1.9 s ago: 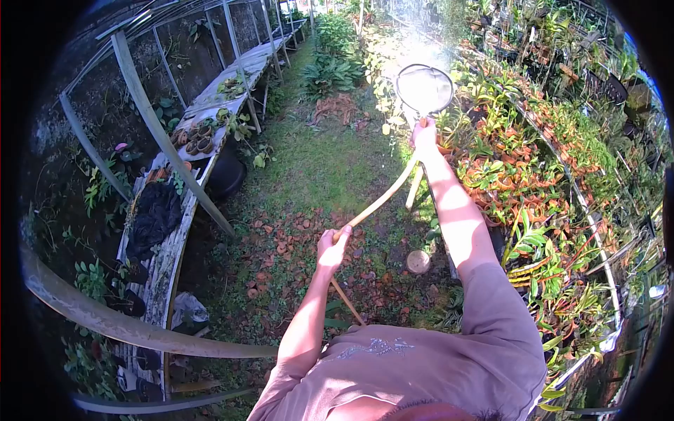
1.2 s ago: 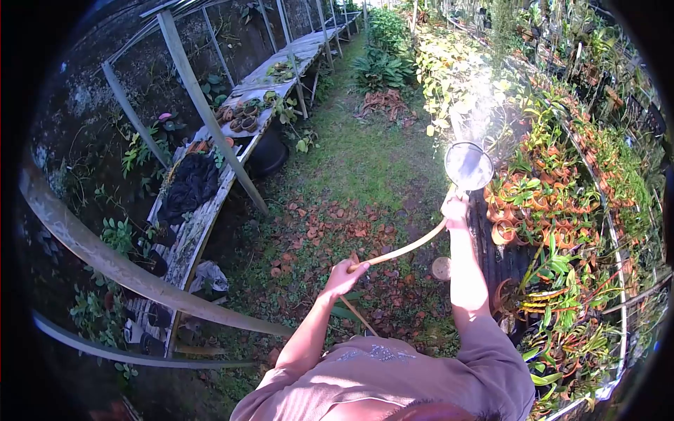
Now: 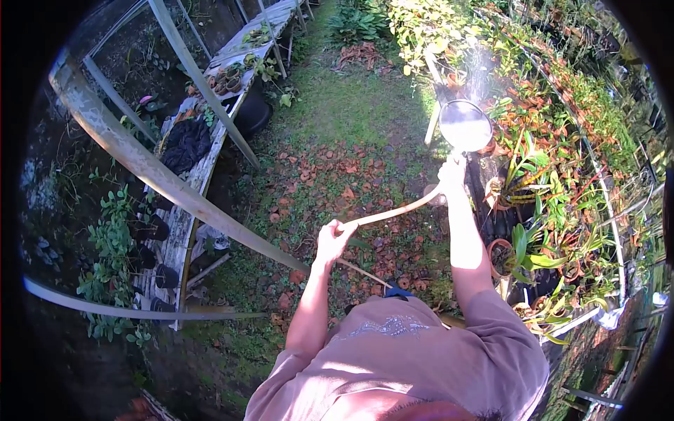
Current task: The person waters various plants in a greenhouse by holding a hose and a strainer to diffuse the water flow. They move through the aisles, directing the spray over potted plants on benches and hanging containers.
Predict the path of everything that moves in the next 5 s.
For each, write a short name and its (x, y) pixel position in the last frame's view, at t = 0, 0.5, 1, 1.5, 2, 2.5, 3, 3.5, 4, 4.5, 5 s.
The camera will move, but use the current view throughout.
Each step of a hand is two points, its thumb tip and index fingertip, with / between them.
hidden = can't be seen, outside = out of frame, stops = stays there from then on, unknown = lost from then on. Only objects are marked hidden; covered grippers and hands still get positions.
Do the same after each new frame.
round metal mesh strainer: (465, 126) (483, 115) (474, 141) (488, 198) (499, 230) (497, 242) (483, 292) (466, 335) (422, 415) outside outside
yellow-orange garden hose: (396, 212) (420, 193) (407, 224) (406, 294) (417, 329) (439, 359) (428, 395) outside outside outside outside
left hand: (355, 226)/(344, 233) (385, 204)/(373, 210) (369, 243)/(356, 251) (361, 313)/(348, 317) (373, 351)/(360, 355) (403, 392)/(389, 393) outside outside outside outside outside
right hand: (456, 152)/(454, 159) (475, 141)/(474, 145) (459, 169)/(462, 170) (471, 230)/(472, 228) (484, 260)/(478, 269) (487, 278)/(484, 286) (466, 328)/(469, 324) (453, 361)/(457, 360) (437, 411)/(434, 413) outside outside

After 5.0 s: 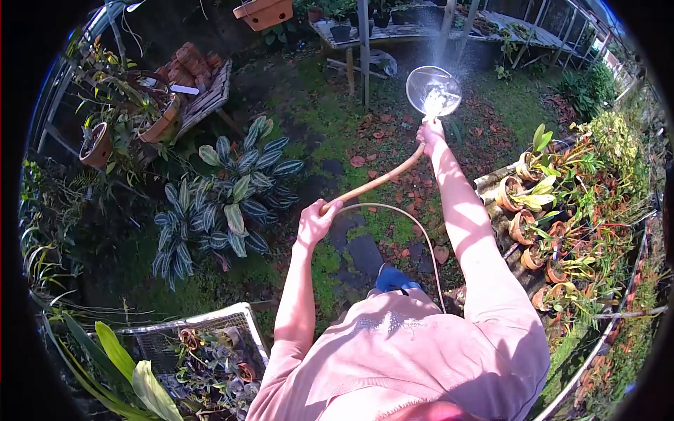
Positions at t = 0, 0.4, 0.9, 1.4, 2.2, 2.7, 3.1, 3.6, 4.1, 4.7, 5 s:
round metal mesh strainer: (433, 92) (438, 71) (382, 37) (366, 47) (426, 37) (416, 31) (395, 24) (392, 24) (369, 29) (348, 30) (348, 31)
yellow-orange garden hose: (383, 179) (383, 143) (362, 111) (355, 110) (401, 81) (393, 76) (375, 72) (377, 78) (362, 84) (344, 86) (342, 86)
left hand: (339, 203)/(328, 214) (343, 168)/(335, 178) (329, 133)/(324, 142) (315, 128)/(313, 138) (369, 91)/(363, 97) (362, 85)/(356, 91) (346, 82)/(342, 89) (346, 93)/(343, 100) (342, 102)/(336, 110) (327, 105)/(323, 116) (324, 106)/(317, 116)
right hand: (425, 117)/(424, 119) (424, 89)/(425, 93) (382, 61)/(383, 58) (368, 69)/(369, 68) (419, 53)/(420, 53) (410, 47)/(411, 48) (391, 41)/(393, 41) (390, 43)/(391, 43) (369, 48)/(370, 48) (347, 51)/(348, 51) (347, 51)/(348, 51)

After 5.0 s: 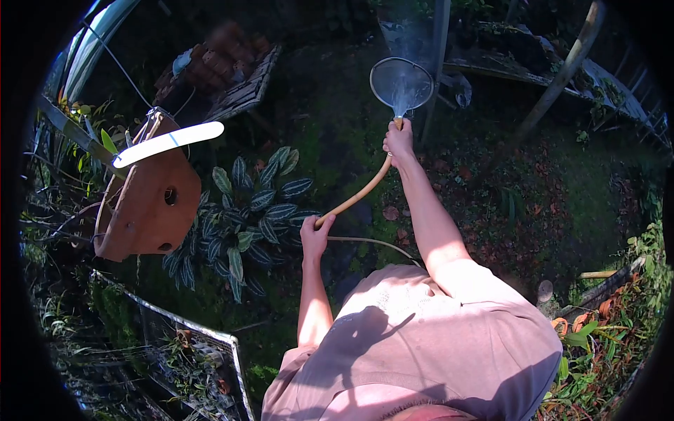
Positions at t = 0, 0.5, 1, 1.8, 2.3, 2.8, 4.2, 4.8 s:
round metal mesh strainer: (401, 84) (414, 67) (466, 76) (518, 92) (512, 89) (520, 95) (519, 105) (549, 128)
yellow-orange garden hose: (366, 188) (393, 166) (448, 169) (488, 161) (489, 158) (493, 160) (482, 183) (501, 189)
left hand: (332, 217)/(322, 226) (361, 191)/(348, 203) (416, 183)/(398, 181) (465, 168)/(447, 168) (473, 162)/(452, 162) (474, 165)/(452, 164) (455, 188)/(438, 181) (476, 187)/(459, 177)
right hand: (390, 123)/(393, 121) (411, 100)/(413, 98) (467, 105)/(469, 104) (511, 116)/(513, 115) (508, 115)/(510, 114) (513, 119)/(515, 118) (510, 137)/(512, 134) (533, 152)/(535, 152)

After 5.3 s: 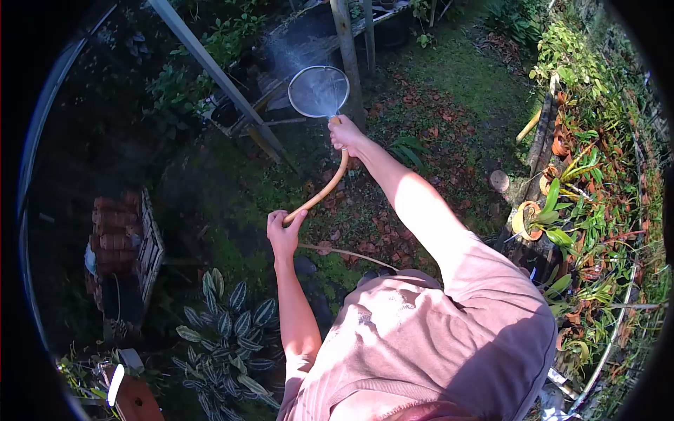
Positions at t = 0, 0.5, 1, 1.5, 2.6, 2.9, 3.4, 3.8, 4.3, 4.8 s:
round metal mesh strainer: (318, 92) (351, 80) (410, 40) (410, 12) (414, 12) (416, 20) (426, 23) (431, 26) (431, 26) (425, 16)
yellow-orange garden hose: (326, 189) (337, 175) (388, 118) (413, 79) (419, 73) stops
left hand: (303, 213)/(289, 215) (310, 193)/(294, 194) (359, 136)/(348, 141) (398, 94)/(389, 103) (403, 86)/(394, 94) (402, 90)/(394, 97) stops
right hand: (328, 125)/(330, 123) (355, 113)/(357, 112) (405, 65)/(410, 66) (414, 35)/(414, 35) (418, 34)/(418, 33) (419, 40)/(420, 40) (428, 44)/(428, 43) (429, 46)/(430, 45) (430, 47)/(431, 45) (426, 38)/(427, 38)

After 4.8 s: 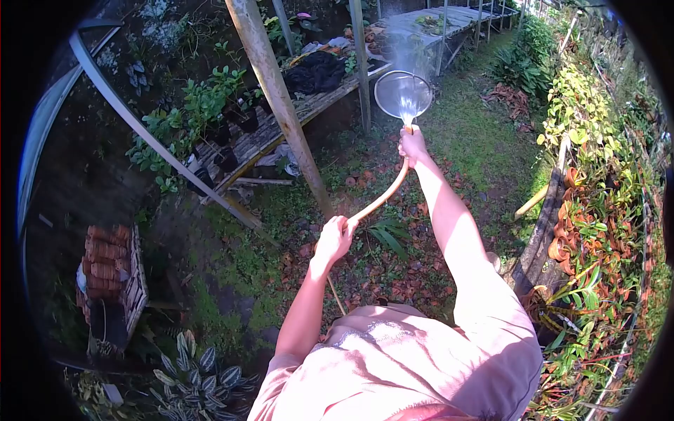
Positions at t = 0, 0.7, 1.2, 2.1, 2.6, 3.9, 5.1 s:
round metal mesh strainer: (403, 96) (391, 91) (393, 93) (417, 99) (426, 103) (354, 128) (250, 233)
yellow-orange garden hose: (384, 196) (379, 193) (380, 191) (394, 189) (397, 192) (348, 233) (251, 335)
left hand: (356, 223)/(346, 227) (350, 223)/(341, 228) (349, 220)/(341, 226) (363, 217)/(353, 222) (364, 219)/(355, 224) (315, 264)/(310, 263) (229, 357)/(227, 354)
right hand: (401, 130)/(403, 128) (391, 126)/(393, 124) (392, 127)/(394, 125) (412, 130)/(414, 129) (418, 135)/(420, 133) (357, 165)/(360, 161) (258, 274)/(260, 270)

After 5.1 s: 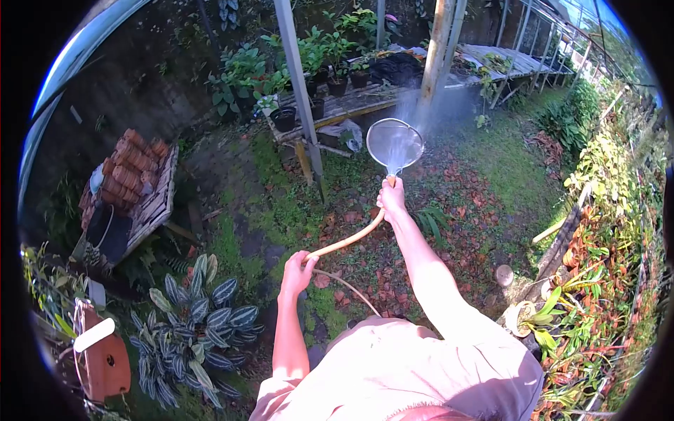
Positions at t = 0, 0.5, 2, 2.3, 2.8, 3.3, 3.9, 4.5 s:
round metal mesh strainer: (395, 144) (330, 180) (228, 224) (247, 219) (307, 196) (323, 202) (272, 229) (292, 233)
yellow-orange garden hose: (354, 238) (327, 298) (254, 340) (263, 335) (299, 315) (308, 317) (274, 341) (282, 357)
left hand: (316, 259)/(310, 258) (293, 330)/(287, 327) (236, 371)/(232, 366) (244, 367)/(240, 361) (273, 353)/(267, 349) (282, 351)/(276, 347) (249, 372)/(245, 368) (255, 385)/(252, 381)
right hand: (385, 180)/(386, 179) (335, 225)/(336, 222) (245, 265)/(247, 259) (258, 258)/(261, 254) (309, 237)/(310, 233) (321, 240)/(324, 238) (281, 267)/(284, 264) (295, 280)/(299, 274)

